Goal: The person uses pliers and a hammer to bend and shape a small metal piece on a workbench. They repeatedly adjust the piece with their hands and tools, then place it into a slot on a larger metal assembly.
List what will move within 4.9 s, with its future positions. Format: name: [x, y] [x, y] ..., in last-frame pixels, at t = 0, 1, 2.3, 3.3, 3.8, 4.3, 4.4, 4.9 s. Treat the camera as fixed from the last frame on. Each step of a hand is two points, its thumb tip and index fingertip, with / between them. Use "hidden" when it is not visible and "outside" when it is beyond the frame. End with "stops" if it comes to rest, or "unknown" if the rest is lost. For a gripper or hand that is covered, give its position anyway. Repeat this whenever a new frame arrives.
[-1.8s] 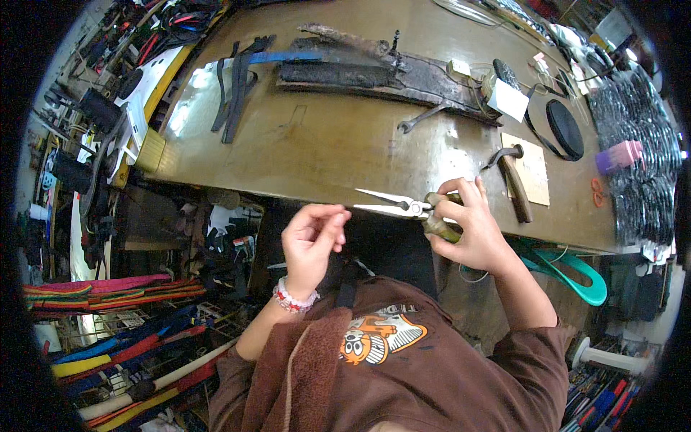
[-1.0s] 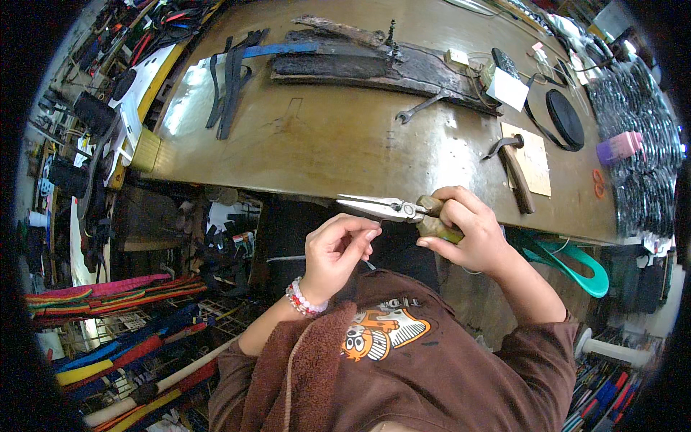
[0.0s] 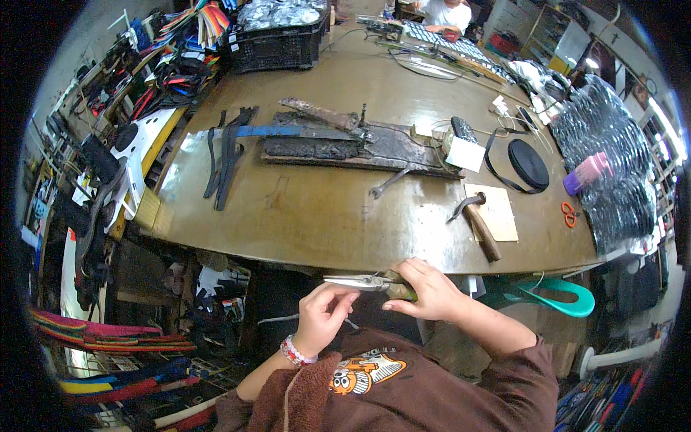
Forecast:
long-nose pliers with green handles: [380, 284] [370, 315] [526, 222] [522, 228] stops
hammer with wooden handle: [477, 222] [477, 222] [477, 222] [475, 223] [413, 260] [415, 253] [405, 250] [451, 242]
thin coiled metal wire: [348, 320] [342, 317] [347, 307] [381, 272] [378, 273] [377, 272] [380, 272] [383, 262]
left hand: [351, 296]/[354, 293] [341, 295]/[342, 293] [342, 281]/[351, 276] [378, 273]/[382, 284] [376, 273]/[380, 283] [377, 273]/[380, 283] [378, 273]/[381, 284] [375, 270]/[369, 271]
right hand: [386, 305]/[397, 274] [383, 337]/[374, 335] [520, 236]/[530, 234] [466, 242]/[477, 213] [414, 280]/[418, 248] [411, 270]/[414, 238] [411, 274]/[410, 242] [444, 260]/[450, 229]

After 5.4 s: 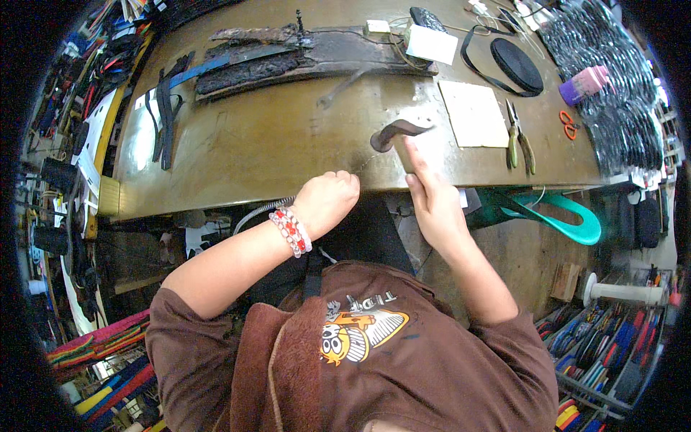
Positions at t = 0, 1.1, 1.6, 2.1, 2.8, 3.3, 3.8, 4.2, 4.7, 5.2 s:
hammer with wooden handle: [405, 153] [395, 155] [393, 163] [378, 152] [403, 157] [383, 167] [358, 173] [361, 174] [402, 113] [405, 127]
thin coiled metal wire: [357, 171] [351, 168] [346, 165] [348, 159] [343, 193] [335, 196] [326, 197] [324, 195] [309, 195] [259, 190]
left hand: [344, 191]/[342, 188] [347, 172]/[339, 179] [341, 176]/[332, 179] [340, 174]/[332, 177] [335, 191]/[336, 207] [326, 203]/[331, 210] [318, 203]/[320, 205] [317, 202]/[319, 203] [295, 197]/[306, 206] [244, 194]/[255, 205]
right hand: [407, 182]/[409, 144] [401, 181]/[399, 146] [393, 185]/[393, 146] [383, 181]/[382, 142] [406, 177]/[407, 143] [382, 192]/[380, 155] [373, 203]/[364, 173] [367, 200]/[360, 167] [409, 134]/[411, 110] outside

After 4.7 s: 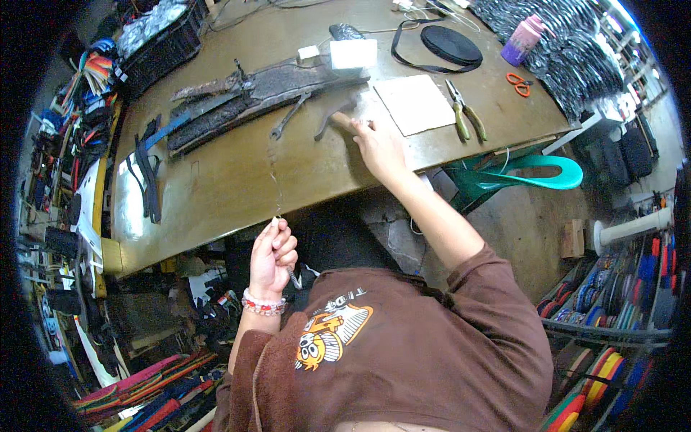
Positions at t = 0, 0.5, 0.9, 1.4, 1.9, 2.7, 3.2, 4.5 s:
thin coiled metal wire: [279, 216] [233, 219] [250, 285] [276, 172] [261, 97] outside [328, 44] [331, 59]
left hand: [268, 220]/[278, 226] [222, 225]/[232, 232] [200, 231]/[209, 233] [307, 209]/[316, 198] [302, 262]/[301, 260] [258, 276]/[259, 271] [228, 67]/[229, 62] [245, 79]/[232, 81]
right hand: [356, 139]/[351, 118] outside [415, 194]/[430, 189] [310, 183]/[298, 180] unknown

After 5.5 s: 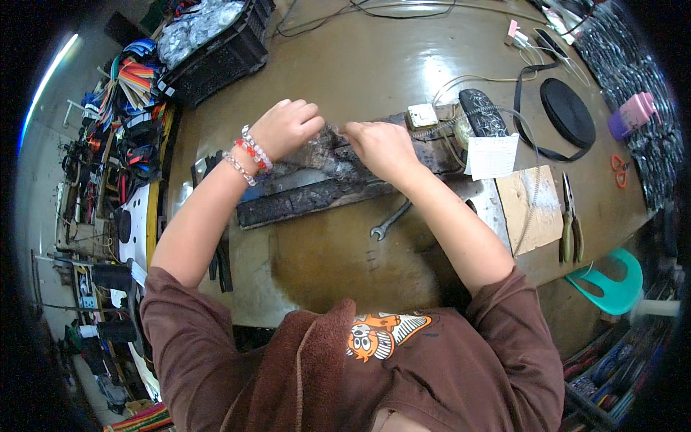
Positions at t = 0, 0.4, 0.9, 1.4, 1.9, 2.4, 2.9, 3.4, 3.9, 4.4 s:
thin coiled metal wire: [459, 123] [456, 123] [451, 127] [445, 128] [452, 128] [413, 122] [447, 154] [443, 237] [379, 211] [394, 240]
left hand: [313, 134]/[313, 126] [326, 138]/[325, 129] [320, 134]/[317, 127] [331, 126]/[317, 119] [331, 126]/[319, 131] [336, 125]/[324, 129] [342, 125]/[330, 127] [346, 118]/[335, 118] [392, 348]/[420, 328] outside
right hand: [351, 137]/[351, 134] [351, 136]/[350, 139] [351, 139]/[351, 140] [356, 141]/[352, 141] [357, 139]/[356, 136] [432, 123]/[441, 116] [526, 214]/[526, 187] [498, 356]/[499, 321] [457, 331]/[455, 311] [426, 302]/[436, 287]

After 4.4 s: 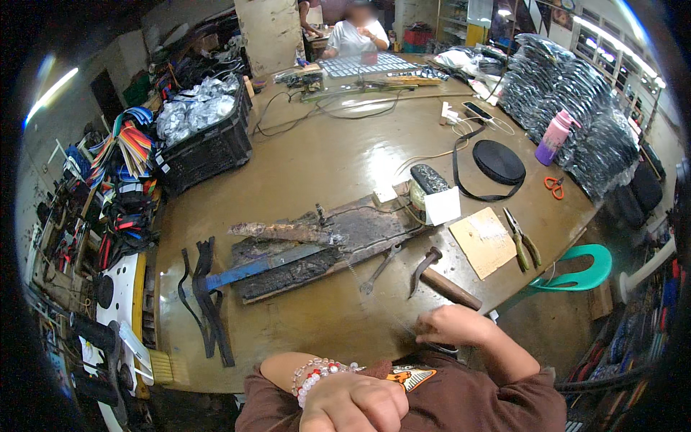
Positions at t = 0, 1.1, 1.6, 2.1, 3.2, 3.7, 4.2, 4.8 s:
thin coiled metal wire: [378, 297] [362, 313] [342, 297] [355, 303] [383, 303] stops
left hand: outside outside outside [189, 425]/outside [190, 402]/[257, 418] [232, 389]/[268, 388] [275, 401]/[312, 389] [342, 413]/[367, 407]
right hand: [419, 340]/[424, 328] [421, 320]/[414, 314] outside [389, 374]/[391, 363] [418, 256]/[421, 257] [419, 259]/[421, 260] [414, 262]/[418, 263] [408, 262]/[413, 264]

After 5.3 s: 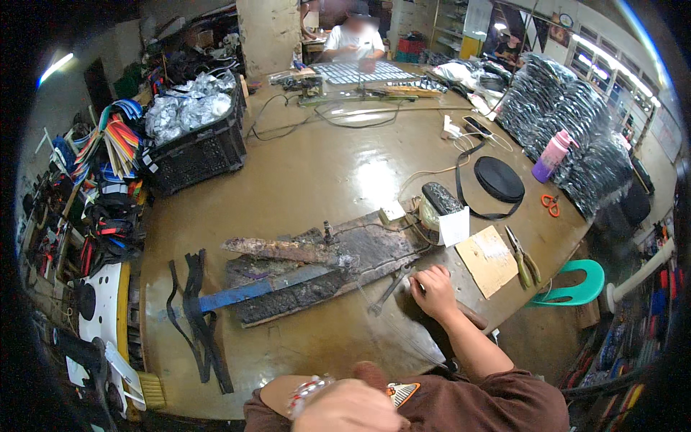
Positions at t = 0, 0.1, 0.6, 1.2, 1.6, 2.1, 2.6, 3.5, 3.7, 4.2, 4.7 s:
thin coiled metal wire: [389, 322] [389, 322] [389, 322] [389, 322] [386, 323] [373, 313] [395, 294] [380, 319] [382, 327] [389, 339] [381, 331]
right hand: [412, 282]/[417, 283] [411, 281]/[416, 282] [413, 276]/[415, 275] [378, 244]/[380, 239] [346, 225]/[345, 220] [334, 226]/[329, 221] [334, 223]/[331, 220] [340, 223]/[331, 222] [338, 222]/[328, 221] [448, 292]/[455, 280] [506, 255]/[521, 253]

